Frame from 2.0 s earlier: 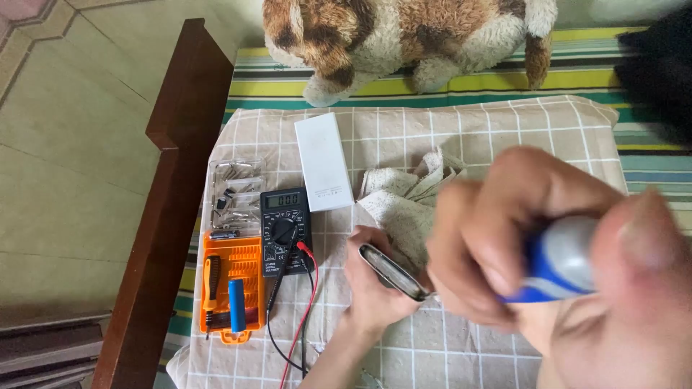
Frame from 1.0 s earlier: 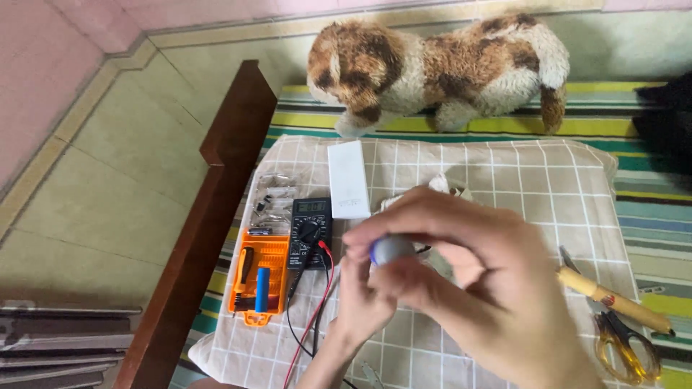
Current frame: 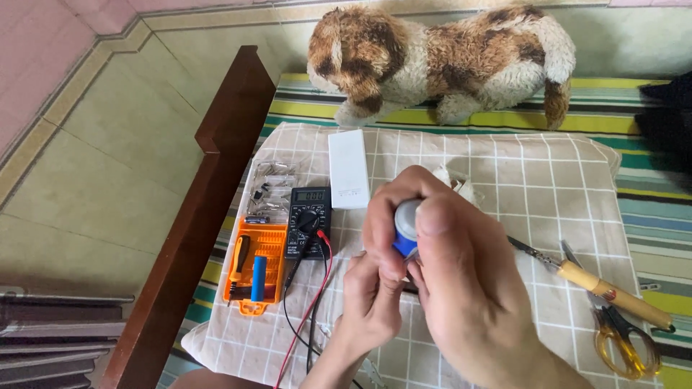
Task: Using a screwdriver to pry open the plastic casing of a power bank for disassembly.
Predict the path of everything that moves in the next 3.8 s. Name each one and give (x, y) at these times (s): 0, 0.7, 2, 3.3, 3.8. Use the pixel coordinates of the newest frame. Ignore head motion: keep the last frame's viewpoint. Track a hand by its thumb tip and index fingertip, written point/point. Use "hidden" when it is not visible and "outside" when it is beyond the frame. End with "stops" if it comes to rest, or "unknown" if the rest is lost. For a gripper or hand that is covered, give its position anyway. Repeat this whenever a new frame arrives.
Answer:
blue and grey screwdriver: (405, 236) (380, 253) (362, 284) hidden (386, 270)
slim dark power bank with silver rim: (407, 285) hidden hidden (393, 290) (422, 299)
left hand: (398, 265)/(397, 286) (388, 271)/(398, 294) (399, 276)/(402, 301) (420, 292)/(427, 298) (414, 289)/(445, 312)
right hand: (428, 214)/(376, 249) (388, 234)/(367, 228) (357, 242)/(365, 298) (358, 223)/(374, 272) (401, 221)/(383, 239)

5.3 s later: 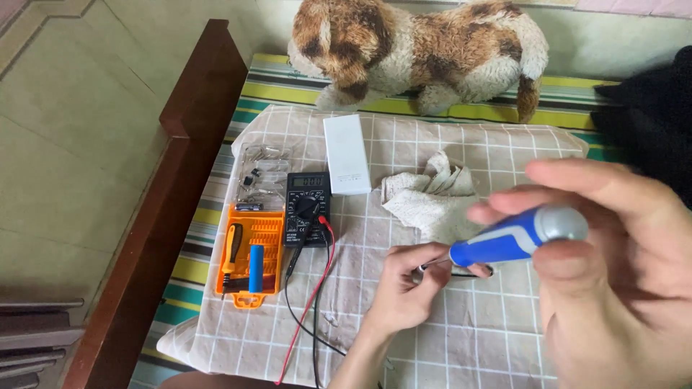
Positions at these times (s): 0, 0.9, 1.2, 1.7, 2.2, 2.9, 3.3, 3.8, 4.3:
blue and grey screwdriver: (481, 249) (445, 257) (437, 254) (458, 268) (500, 248) (513, 240) (483, 238) (482, 223) (490, 225)
slim dark power bank with silver rim: (449, 272) (447, 273) (450, 273) (456, 271) (454, 274) (436, 271) (426, 270) stops
left hand: (448, 264)/(473, 270) (442, 259)/(479, 270) (445, 257)/(477, 263) (445, 264)/(477, 272) (446, 264)/(440, 288) (453, 273)/(444, 286) (445, 262)/(455, 259) (445, 261)/(455, 268) (442, 263)/(458, 255)
right hand: (558, 246)/(546, 169) (510, 214)/(460, 231) (487, 223)/(456, 197) (491, 237)/(444, 211) (619, 222)/(518, 252) (559, 210)/(471, 262) (481, 239)/(477, 187) (530, 187)/(478, 239) (506, 177)/(547, 174)

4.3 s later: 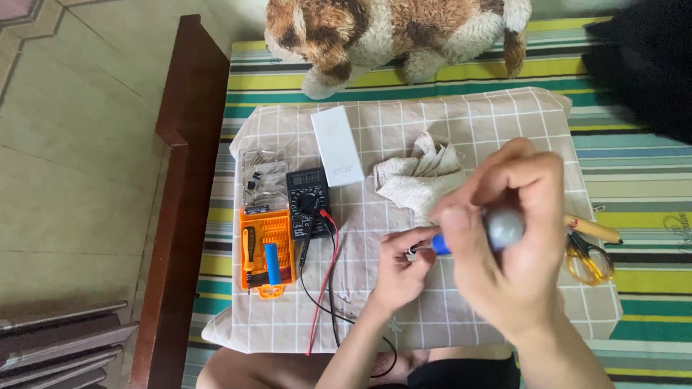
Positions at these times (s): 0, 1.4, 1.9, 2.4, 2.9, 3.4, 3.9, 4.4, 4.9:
blue and grey screwdriver: (446, 243) (436, 249) (443, 226) (462, 227) (475, 243) (464, 225) (437, 249) (452, 263) (434, 260)
slim dark power bank with silver rim: (422, 250) (422, 253) (438, 249) (438, 253) (429, 257) (423, 255) (418, 253) stops
left hand: (433, 245)/(446, 236) (435, 246)/(448, 235) (431, 241)/(446, 232) (432, 244)/(422, 267) (431, 260)/(447, 247) (442, 251)/(440, 249) (428, 245)/(440, 247) (422, 252)/(416, 261) (422, 253)/(443, 232)
right hand: (453, 206)/(487, 197) (452, 268)/(447, 200) (466, 199)/(426, 209) (481, 206)/(456, 228) (518, 223)/(479, 278) (476, 209)/(434, 258) (456, 248)/(400, 200) (467, 231)/(441, 268) (448, 271)/(453, 219)

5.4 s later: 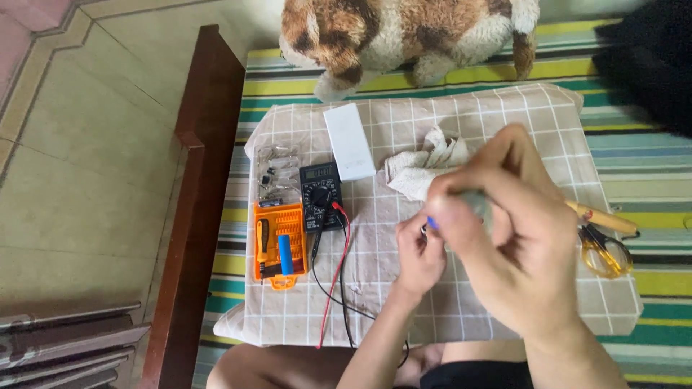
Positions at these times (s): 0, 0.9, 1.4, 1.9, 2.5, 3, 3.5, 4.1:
blue and grey screwdriver: (438, 221) (433, 208) (490, 223) (504, 261) (463, 239) (450, 251) (461, 215) (480, 237)
slim dark power bank with silver rim: (427, 229) (442, 237) (456, 235) (453, 227) (448, 227) (452, 230) (458, 235) (432, 236)
left hand: (435, 222)/(428, 242) (445, 232)/(424, 250) (442, 233)/(467, 229) (437, 222)/(469, 223) (436, 224)/(465, 220) (449, 237)/(463, 228) (442, 227)/(434, 251) (456, 237)/(463, 224)
right hand: (435, 206)/(427, 196) (475, 168)/(427, 211) (563, 204)/(577, 239) (496, 265)/(471, 286) (474, 275)/(479, 190) (471, 234)/(410, 273) (494, 188)/(461, 243) (515, 231)/(504, 224)

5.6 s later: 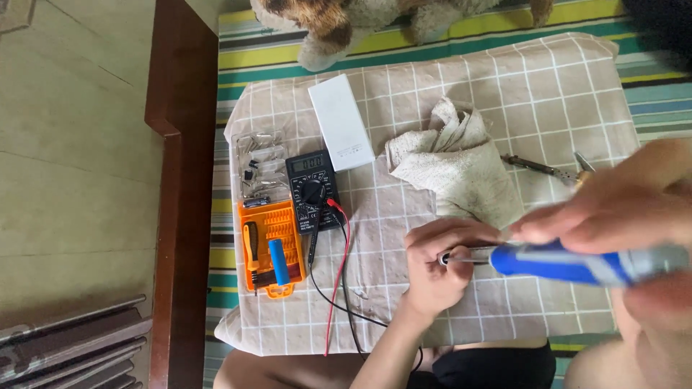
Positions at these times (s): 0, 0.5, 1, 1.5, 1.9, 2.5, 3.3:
blue and grey screwdriver: (524, 260) (550, 252) (490, 275) (537, 280) (586, 273) (604, 216) (504, 215)
slim dark power bank with silver rim: (471, 256) (452, 248) (451, 244) (449, 240) (463, 248) (470, 231) (469, 361)
left hand: (463, 261)/(500, 242) (466, 250)/(486, 237) (483, 238)/(483, 227) (473, 247)/(484, 228) (504, 266)/(489, 239) (505, 253)/(487, 238) outside/(470, 384)
right hand: (603, 277)/(549, 235) (606, 270)/(574, 288) (563, 292)/(505, 279) (520, 299)/(547, 231) (605, 278)/(561, 225) (583, 217)/(648, 159) (488, 192)/(492, 175)

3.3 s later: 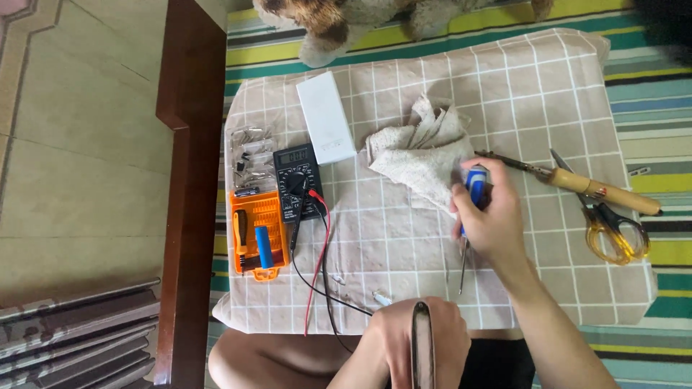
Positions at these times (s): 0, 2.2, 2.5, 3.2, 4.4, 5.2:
blue and grey screwdriver: (469, 211) (560, 388) outside outside outside (434, 388)
slim dark power bank with silver rim: (422, 346) (430, 282) (427, 283) (425, 291) stops
left hand: outside/(422, 366) (489, 293)/(459, 280) (470, 282)/(456, 276) (451, 285)/(438, 289) (449, 280)/(435, 286) (445, 281)/(432, 287)
right hand: (455, 188)/(460, 172) outside outside outside outside outside

